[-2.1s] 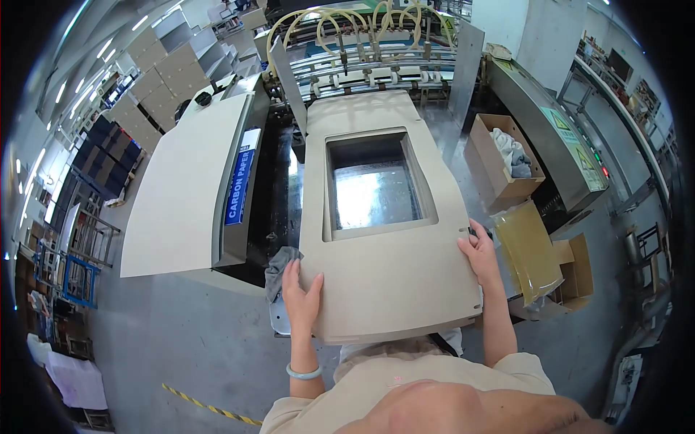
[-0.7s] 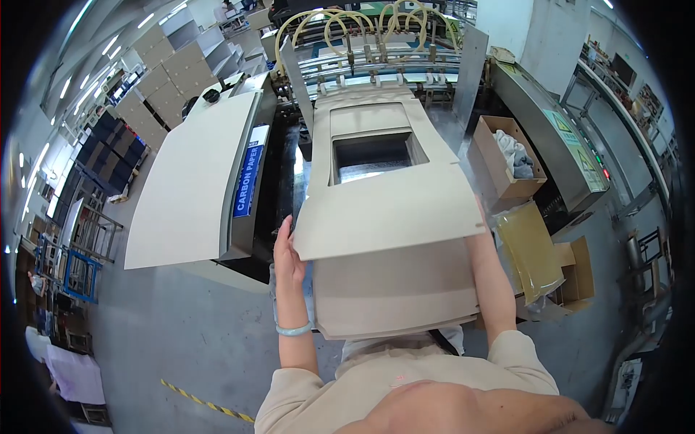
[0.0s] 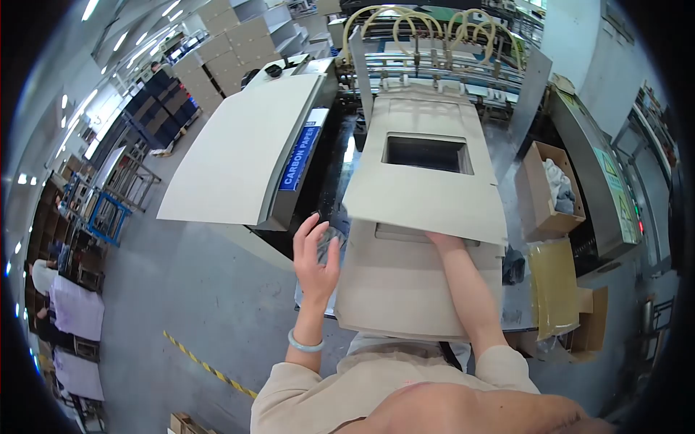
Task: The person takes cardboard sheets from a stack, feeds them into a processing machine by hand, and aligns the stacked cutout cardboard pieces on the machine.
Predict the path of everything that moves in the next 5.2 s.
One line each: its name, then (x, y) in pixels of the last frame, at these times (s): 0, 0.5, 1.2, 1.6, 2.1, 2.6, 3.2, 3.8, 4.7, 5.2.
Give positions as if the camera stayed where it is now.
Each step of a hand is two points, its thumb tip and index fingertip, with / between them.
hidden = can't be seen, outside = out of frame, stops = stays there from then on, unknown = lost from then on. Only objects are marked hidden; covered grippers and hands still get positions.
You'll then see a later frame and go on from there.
cardboard sheet with window cutout: (424, 179) (426, 164) (435, 145) (435, 141) (437, 128) (425, 109) stops
plain cardboard sheet: (241, 146) (241, 146) (240, 142) (241, 142) (241, 138) (241, 138) (316, 204) (413, 214) (425, 236) (429, 237)
left hand: (331, 238)/(323, 222) (257, 224)/(241, 200) (246, 228)/(246, 209) (240, 222)/(243, 208) (221, 209)/(226, 210) (214, 217)/(217, 213) (244, 283)/(218, 269) (342, 270)/(342, 269) (314, 244)/(302, 235) (323, 260)/(321, 256)
right hand: (454, 192)/(438, 180) (437, 185)/(427, 179) (418, 197)/(414, 185) (420, 192)/(419, 174) (420, 189)/(422, 171) (403, 198)/(395, 187) (435, 223)/(442, 219) (520, 165)/(520, 157) (474, 250)/(478, 229) (528, 263)/(542, 250)

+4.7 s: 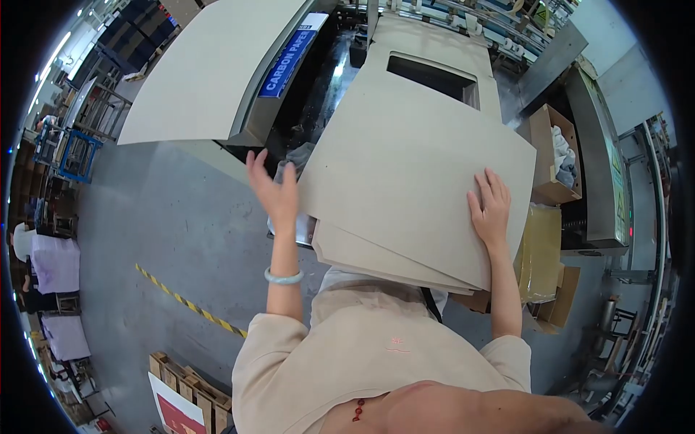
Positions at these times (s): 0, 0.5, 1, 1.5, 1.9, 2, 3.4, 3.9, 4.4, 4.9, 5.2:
plain cardboard sheet: (418, 168) (425, 168) (460, 118) (459, 98) (462, 85) (458, 91) (453, 72) (453, 65) (453, 61) (454, 57) (453, 40)
left hand: (295, 163)/(281, 152) (302, 182)/(301, 178) (333, 120)/(335, 117) (359, 101)/(348, 87) (502, 211)/(552, 73) (423, 303)/(500, 103) (242, 308)/(181, 327) (317, 201)/(212, 267) (319, 194)/(236, 257) (318, 218)/(245, 255) (335, 287)/(266, 305)
right hand: (472, 195)/(480, 174) (523, 224)/(538, 215) (572, 188)/(556, 172) (515, 160)/(509, 154) (490, 142)/(487, 142) (489, 140)/(487, 140) (488, 115)/(484, 121) (484, 104)/(480, 108) (478, 98)/(476, 101) (476, 90)/(474, 90) (476, 106)/(477, 101)

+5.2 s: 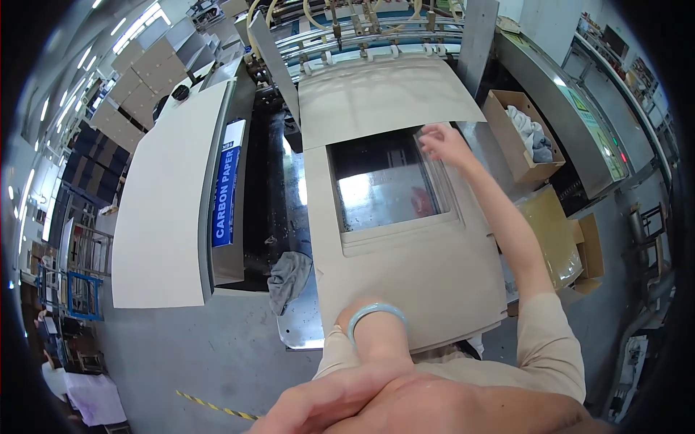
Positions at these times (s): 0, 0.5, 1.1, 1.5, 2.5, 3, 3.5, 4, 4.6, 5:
cardboard sheet with window cutout: (404, 252) (404, 252) (404, 252) (404, 252) (404, 252) (404, 252) (404, 252) (406, 255) (402, 237) (400, 225)
gray rag: (289, 280) (289, 280) (289, 280) (289, 280) (289, 280) (292, 273) (294, 281) (272, 326) stops
left hand: outside outside outside (276, 429)/(247, 416) (410, 168)/(407, 142) (284, 280)/(279, 271) (297, 279)/(283, 263) (350, 283)/(316, 261) (308, 252)/(303, 242) (307, 238)/(307, 233)
right hand: (425, 141)/(424, 134) (435, 184)/(437, 157) (435, 182)/(440, 156) (454, 194)/(456, 172) (491, 197)/(495, 181) (503, 231)/(505, 228) (504, 221)/(509, 207) (481, 216)/(491, 197) (483, 194)/(484, 182) (478, 186)/(478, 171)

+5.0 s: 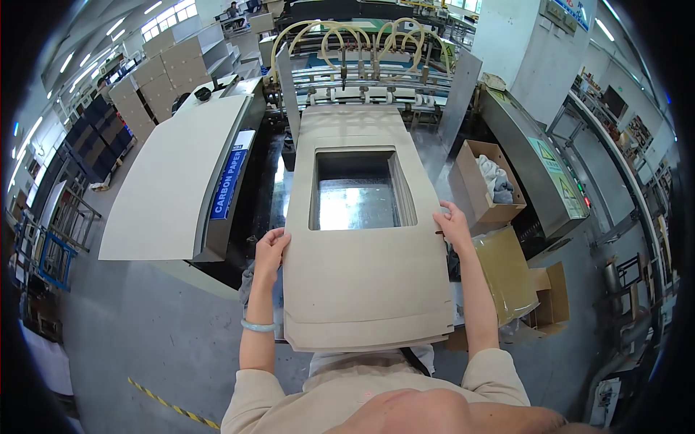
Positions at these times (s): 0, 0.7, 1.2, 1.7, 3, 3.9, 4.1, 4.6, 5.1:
cardboard sheet with window cutout: (365, 237) (363, 230) (360, 226) (360, 214) (352, 176) (395, 153) (390, 147) (376, 126) (337, 134)
left hand: (286, 236)/(287, 233) (286, 228)/(288, 225) (283, 227)/(278, 219) (260, 270)/(232, 258) (341, 293)/(328, 274) (468, 260)/(469, 258) (472, 258)/(473, 256) (456, 266)/(475, 239) (203, 259)/(173, 220)
right hand: (437, 215)/(439, 204) (435, 207)/(437, 198) (430, 206)/(433, 197) (432, 205)/(439, 194) (395, 174)/(380, 166) (379, 177)/(358, 173) (377, 176)/(356, 172) (379, 175)/(356, 171) (369, 177)/(350, 180)

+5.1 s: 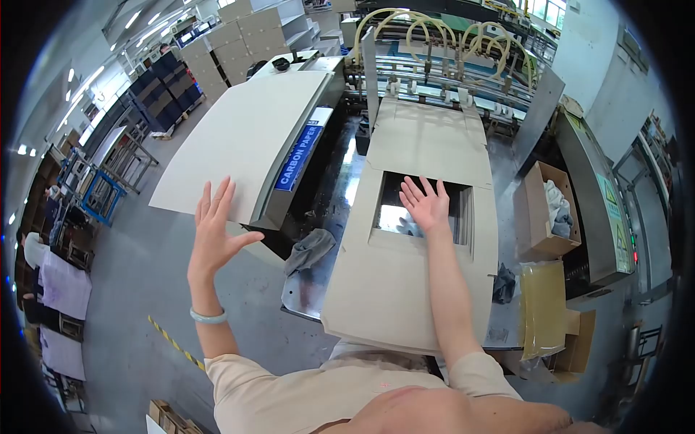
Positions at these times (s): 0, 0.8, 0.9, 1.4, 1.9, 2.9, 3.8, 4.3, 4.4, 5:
plain cardboard sheet: (239, 139) (271, 174) (285, 183) (370, 214) (402, 221) (443, 164) (445, 161) (446, 156) (445, 153) (448, 149)
left hand: (259, 226)/(236, 183) (315, 264)/(317, 255) (341, 290)/(344, 276) (258, 262)/(268, 252) (308, 257)/(308, 250) (397, 187)/(398, 187) (398, 189)/(403, 191) (401, 191)/(406, 192) stops
right hand: (440, 178)/(420, 177) (366, 191)/(356, 184) (359, 205)/(355, 193) (490, 208)/(504, 204) (516, 204)/(524, 199) (454, 230)/(449, 226) (469, 208)/(464, 210) (469, 193)/(466, 195) (469, 191)/(465, 193) (467, 187)/(464, 190)

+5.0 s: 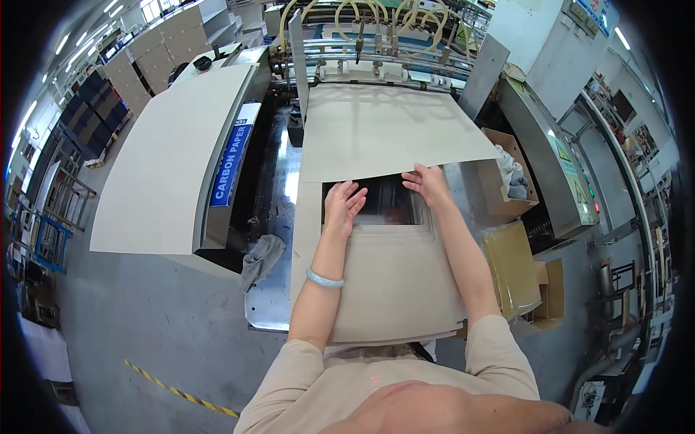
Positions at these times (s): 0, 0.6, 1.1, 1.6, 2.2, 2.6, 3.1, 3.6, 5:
plain cardboard sheet: (389, 128) (387, 122) (386, 115) (382, 111) (375, 99) stops
left hand: (347, 183)/(349, 182) (346, 183)/(345, 181) (347, 182)/(343, 181) (347, 182)/(342, 181) (350, 182)/(343, 181) (349, 185)/(343, 183) (350, 185)/(345, 183) (361, 187)/(356, 187) (366, 188)/(364, 182)
right hand: (415, 165)/(412, 167) (412, 153)/(409, 156) (407, 146)/(403, 148) (399, 141)/(395, 143) (546, 193)/(560, 132) unknown

